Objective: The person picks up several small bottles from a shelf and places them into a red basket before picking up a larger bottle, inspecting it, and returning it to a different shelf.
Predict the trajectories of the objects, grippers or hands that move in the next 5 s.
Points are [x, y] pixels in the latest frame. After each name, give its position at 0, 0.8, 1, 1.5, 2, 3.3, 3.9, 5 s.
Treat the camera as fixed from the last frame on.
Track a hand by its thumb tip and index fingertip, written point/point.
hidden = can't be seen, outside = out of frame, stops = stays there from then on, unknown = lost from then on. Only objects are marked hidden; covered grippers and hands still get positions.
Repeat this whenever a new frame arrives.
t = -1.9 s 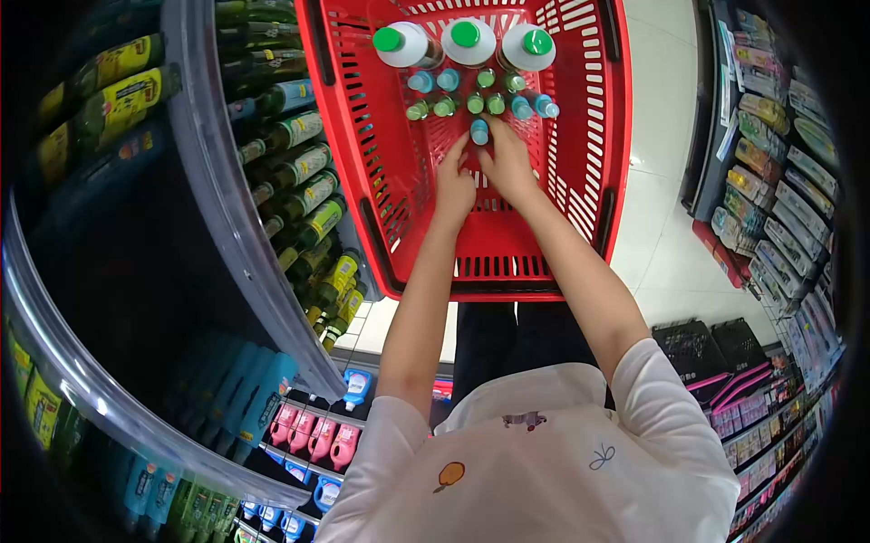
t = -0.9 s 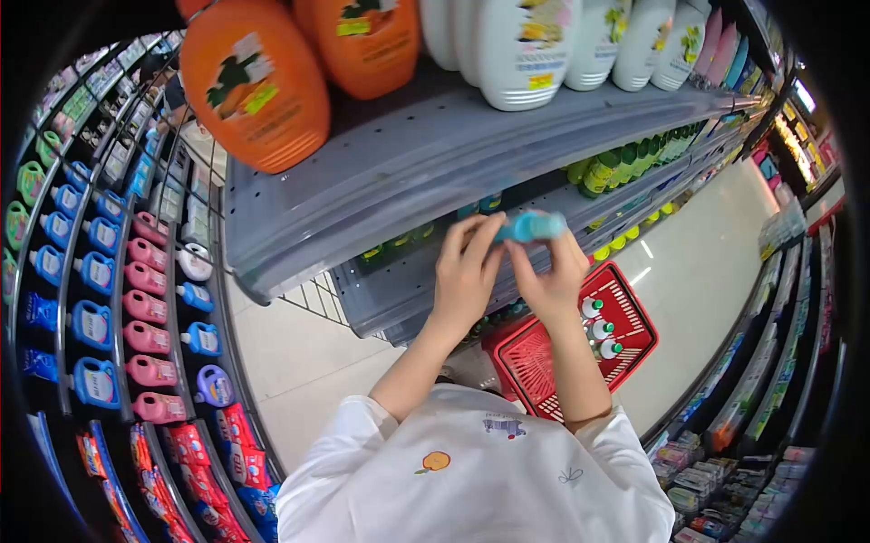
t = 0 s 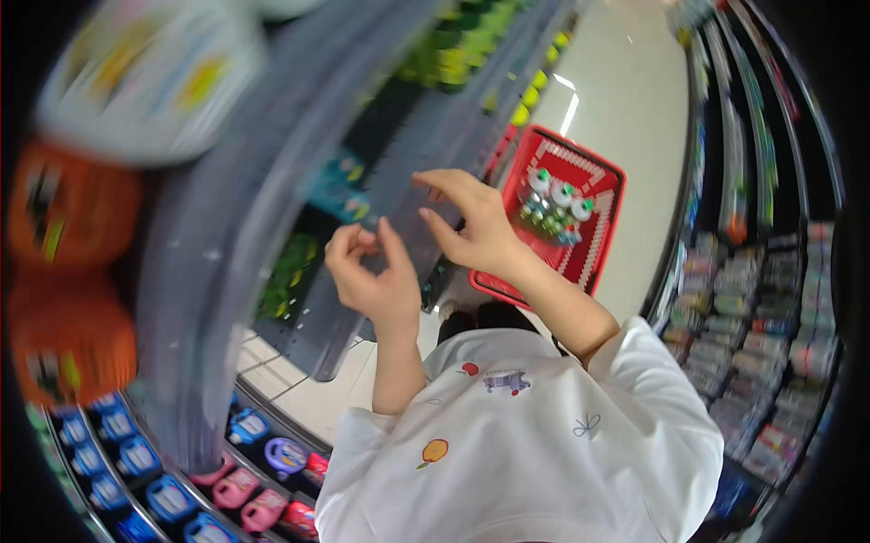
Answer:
small blue spray bottle: [570, 239] [571, 237] [567, 244] [577, 261] [438, 189] hidden hidden hidden
small blue spray bottle: [559, 238] [559, 238] [559, 238] [559, 238] [559, 238] [559, 238] [559, 236] [497, 277]
left hand: [383, 224]/[355, 223] [560, 259]/[560, 245] [564, 262]/[564, 250] [558, 268]/[566, 240] [430, 209]/[397, 171] [516, 233]/[516, 218] [554, 261]/[554, 240] [501, 300]/[501, 308]
right hand: [428, 214]/[421, 177] [572, 242]/[581, 227] [570, 247]/[573, 236] [585, 270]/[596, 245] [436, 220]/[439, 173] [511, 208]/[512, 185] [558, 247]/[568, 234] [498, 299]/[511, 249]

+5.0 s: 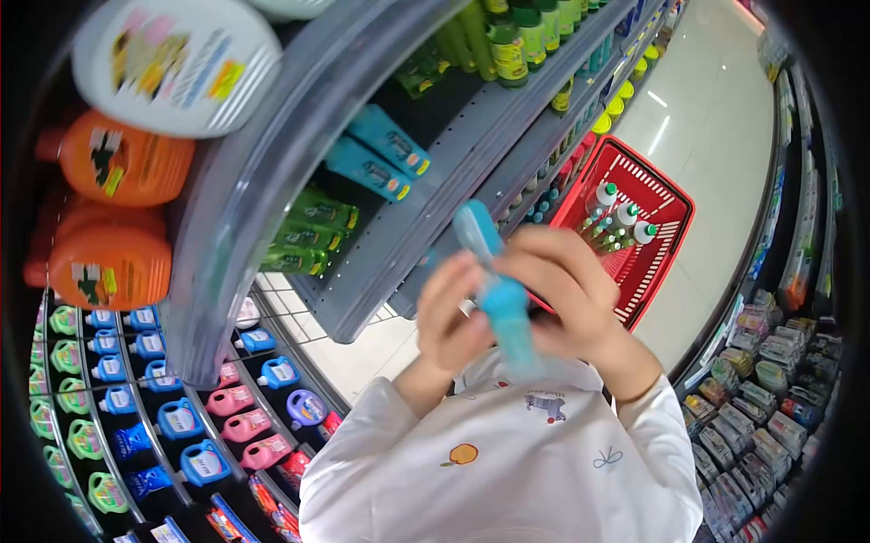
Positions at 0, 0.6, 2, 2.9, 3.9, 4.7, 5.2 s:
small blue spray bottle: [495, 282] [369, 174] hidden hidden hidden hidden hidden
small blue spray bottle: hidden hidden [599, 214] [575, 214] [416, 149] hidden hidden
left hand: [503, 306]/[490, 314] [386, 206]/[341, 176] [588, 219]/[595, 211] [581, 231]/[578, 200] [491, 231]/[404, 186] [576, 267]/[575, 238] [603, 266]/[607, 248]
right hand: [492, 304]/[504, 257] [371, 203]/[379, 161] [597, 218]/[600, 217] [578, 236]/[590, 187] [412, 179]/[420, 152] [605, 276]/[590, 280] [620, 253]/[615, 247]

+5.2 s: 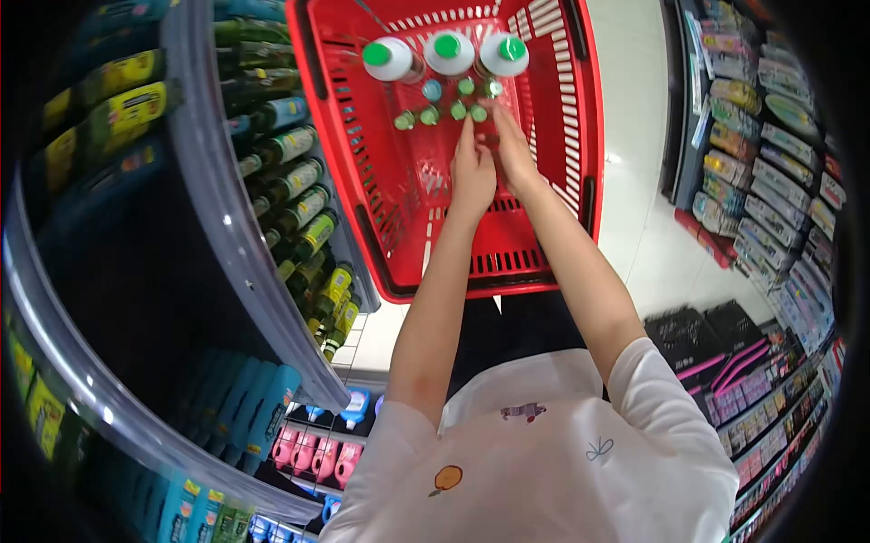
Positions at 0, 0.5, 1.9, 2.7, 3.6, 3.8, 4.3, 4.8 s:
small green spray bottle: [478, 114] [493, 150] hidden outside hidden hidden hidden hidden
small green spray bottle: [405, 121] [405, 121] hidden hidden [403, 125] [387, 181] outside outside
left hand: [484, 149]/[469, 115] [500, 202]/[498, 159] [264, 535]/[252, 542] [266, 539]/outside [427, 139]/[402, 124] [414, 184]/[378, 160] outside outside
right hand: [494, 111]/[480, 102] [527, 166]/[509, 147] outside outside [404, 135]/[403, 130] [393, 201]/[381, 172] outside outside

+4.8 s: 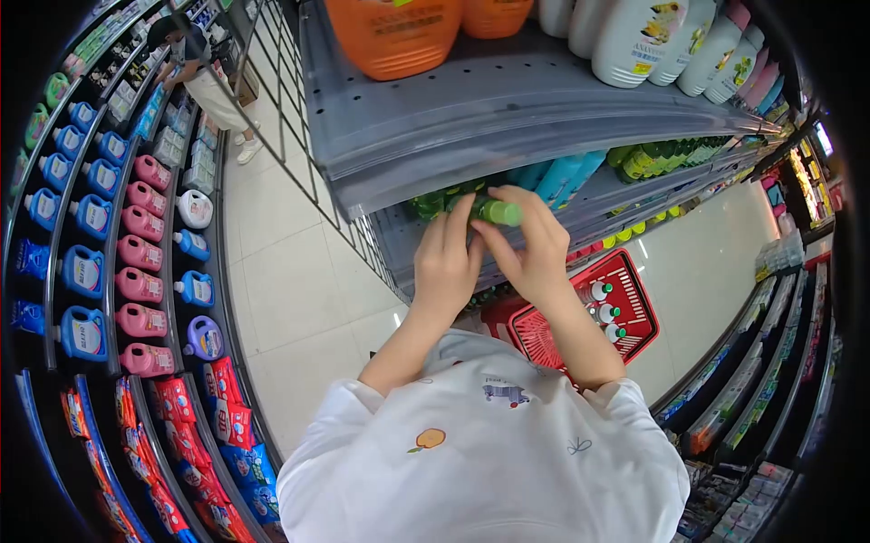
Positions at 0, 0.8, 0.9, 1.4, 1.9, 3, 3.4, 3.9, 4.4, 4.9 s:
small green spray bottle: [489, 210] [487, 183] hidden hidden hidden hidden hidden hidden hidden hidden
small green spray bottle: [585, 313] [585, 313] [585, 313] [585, 313] [570, 316] [526, 241] [511, 180] [500, 184] [531, 184] hidden
left hand: [472, 231]/[470, 198] [491, 223]/[469, 189] [498, 233]/[487, 203] [575, 325]/[581, 318] [574, 319]/[575, 310] [533, 244]/[545, 204] [515, 179]/[536, 157] [492, 170]/[495, 139] [530, 227]/[546, 219] [572, 326]/[578, 316]
right hand: [481, 223]/[497, 194] [487, 200]/[507, 159] [509, 227]/[527, 186] [594, 342]/[574, 336] [568, 322]/[559, 312] [521, 249]/[549, 211] [495, 204]/[517, 179] [487, 199]/[507, 173] [522, 244]/[547, 216] [578, 333]/[591, 332]

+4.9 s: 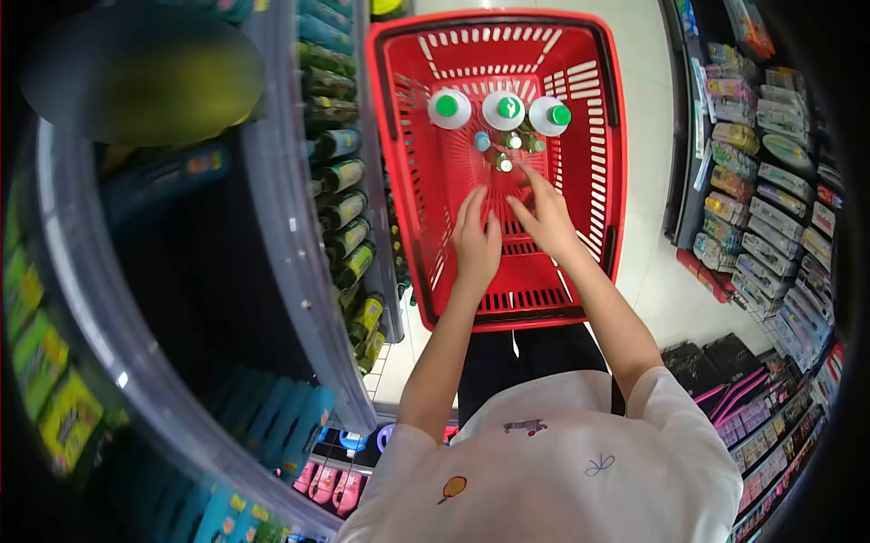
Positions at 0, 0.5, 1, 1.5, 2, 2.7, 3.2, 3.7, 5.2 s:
small green spray bottle: [502, 162] [511, 196] outside outside outside hidden hidden hidden hidden
small green spray bottle: [534, 144] [534, 144] [534, 144] [534, 144] [534, 144] [534, 144] [535, 156] [548, 371] outside
left hand: [489, 213]/[479, 187] [507, 207]/[493, 181] outside outside outside [501, 326]/[496, 303] [532, 184]/[522, 150] [523, 339]/[521, 308] outside
right hand: [510, 201]/[522, 164] [507, 205]/[514, 183] outside outside outside [536, 227]/[548, 190] [533, 160]/[540, 146] [536, 384]/[544, 367] outside

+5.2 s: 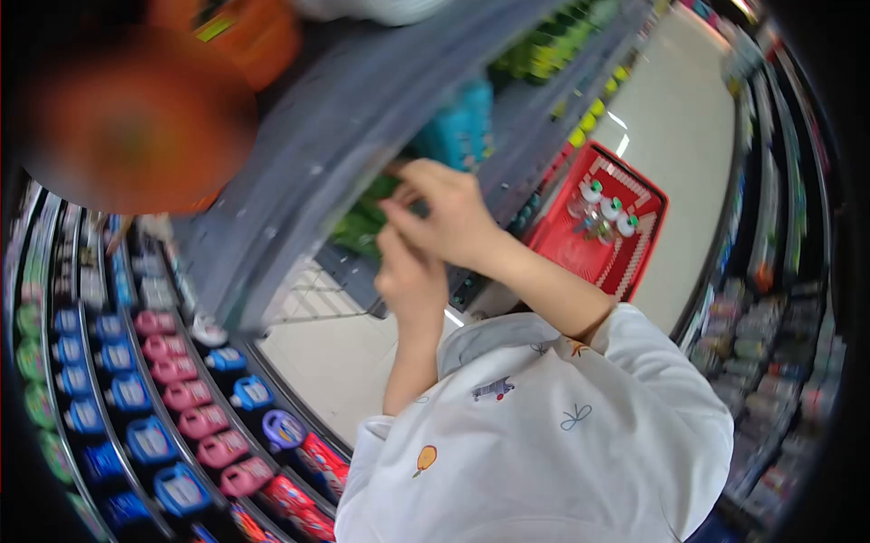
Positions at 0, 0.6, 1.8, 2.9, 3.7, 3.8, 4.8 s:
small blue spray bottle: [588, 221] [588, 221] [588, 221] [588, 221] [588, 222] [587, 224] [589, 163]
small green spray bottle: [603, 228] [603, 228] [550, 250] [431, 180] hidden hidden hidden
left hand: [426, 228]/[393, 212] [584, 260]/[584, 250] [527, 272]/[536, 249] [522, 236]/[489, 209] [583, 239]/[579, 217] [588, 236]/[586, 215] [587, 183]/[600, 146]
right hand: [388, 206]/[388, 173] [600, 240]/[611, 233] [558, 284]/[588, 245] [482, 216]/[479, 175] [588, 233]/[597, 215] [588, 232]/[593, 218] [613, 175]/[622, 149]

